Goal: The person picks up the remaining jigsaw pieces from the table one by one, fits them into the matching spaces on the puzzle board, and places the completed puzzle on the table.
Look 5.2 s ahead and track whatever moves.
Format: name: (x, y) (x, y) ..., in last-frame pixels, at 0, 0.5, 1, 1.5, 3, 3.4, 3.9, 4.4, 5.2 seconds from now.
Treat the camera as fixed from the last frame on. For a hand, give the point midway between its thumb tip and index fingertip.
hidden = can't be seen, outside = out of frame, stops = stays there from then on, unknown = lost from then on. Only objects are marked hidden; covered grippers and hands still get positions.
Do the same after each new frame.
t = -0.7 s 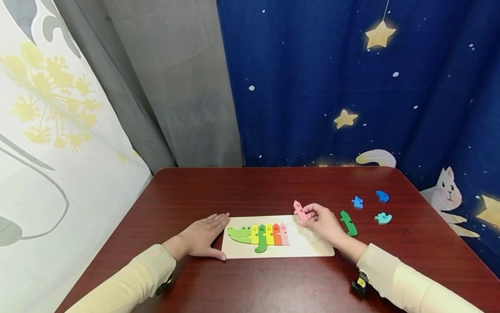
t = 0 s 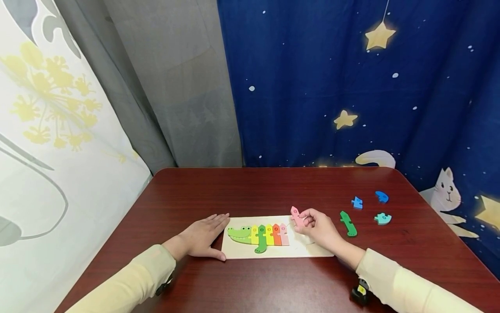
pink puzzle piece: (298, 217) (296, 222) (293, 228) (292, 230) stops
right hand: (294, 225) (293, 229) (290, 236) (287, 239) (288, 242) (289, 242) (289, 243) (289, 242) (294, 231)

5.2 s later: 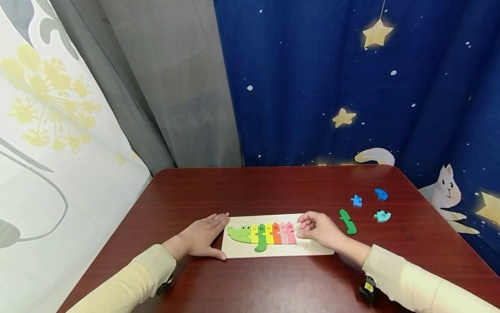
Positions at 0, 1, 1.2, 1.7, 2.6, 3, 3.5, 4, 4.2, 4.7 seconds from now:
right hand: (294, 230) (308, 218) (313, 216) (329, 211) (348, 218) (350, 225) (349, 229) stops

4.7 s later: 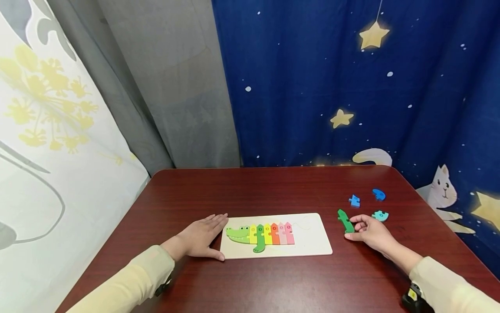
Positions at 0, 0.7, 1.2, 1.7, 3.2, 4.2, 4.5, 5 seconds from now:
dark green leg puzzle piece: (346, 222) (347, 222) (346, 222) (346, 221) (338, 214) (323, 220) (319, 221) (315, 224)
right hand: (344, 230) (343, 231) (343, 230) (343, 229) (334, 223) (320, 228) (316, 230) (311, 234)

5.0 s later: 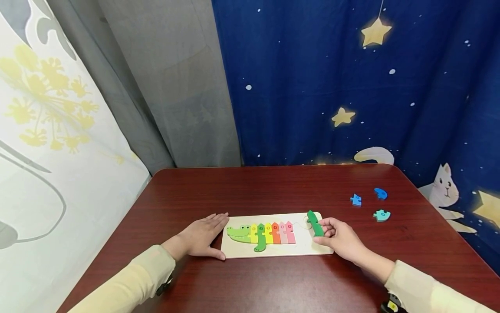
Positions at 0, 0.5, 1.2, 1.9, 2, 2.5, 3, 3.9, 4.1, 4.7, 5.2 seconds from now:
dark green leg puzzle piece: (316, 224) (311, 226) (304, 228) (301, 231) (301, 231) (299, 233) stops
right hand: (312, 234) (308, 236) (301, 238) (298, 241) (297, 242) (296, 243) stops

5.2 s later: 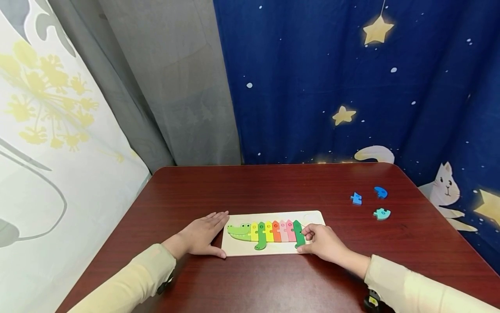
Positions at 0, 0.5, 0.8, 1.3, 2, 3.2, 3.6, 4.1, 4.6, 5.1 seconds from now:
right hand: (296, 245) (297, 244) (297, 243) (298, 239) (302, 230) (321, 206) (331, 200) (344, 193) (356, 188) (361, 187)

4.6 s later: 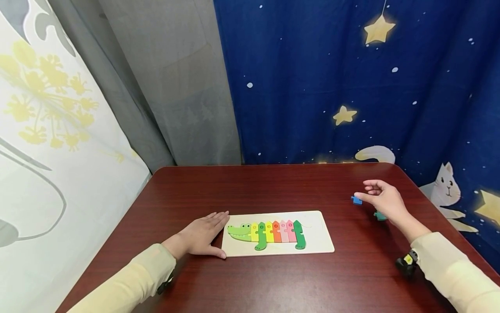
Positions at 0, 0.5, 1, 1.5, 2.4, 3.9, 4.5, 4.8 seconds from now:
right hand: (356, 188) (361, 187) (361, 191) (359, 195) (356, 199) stops

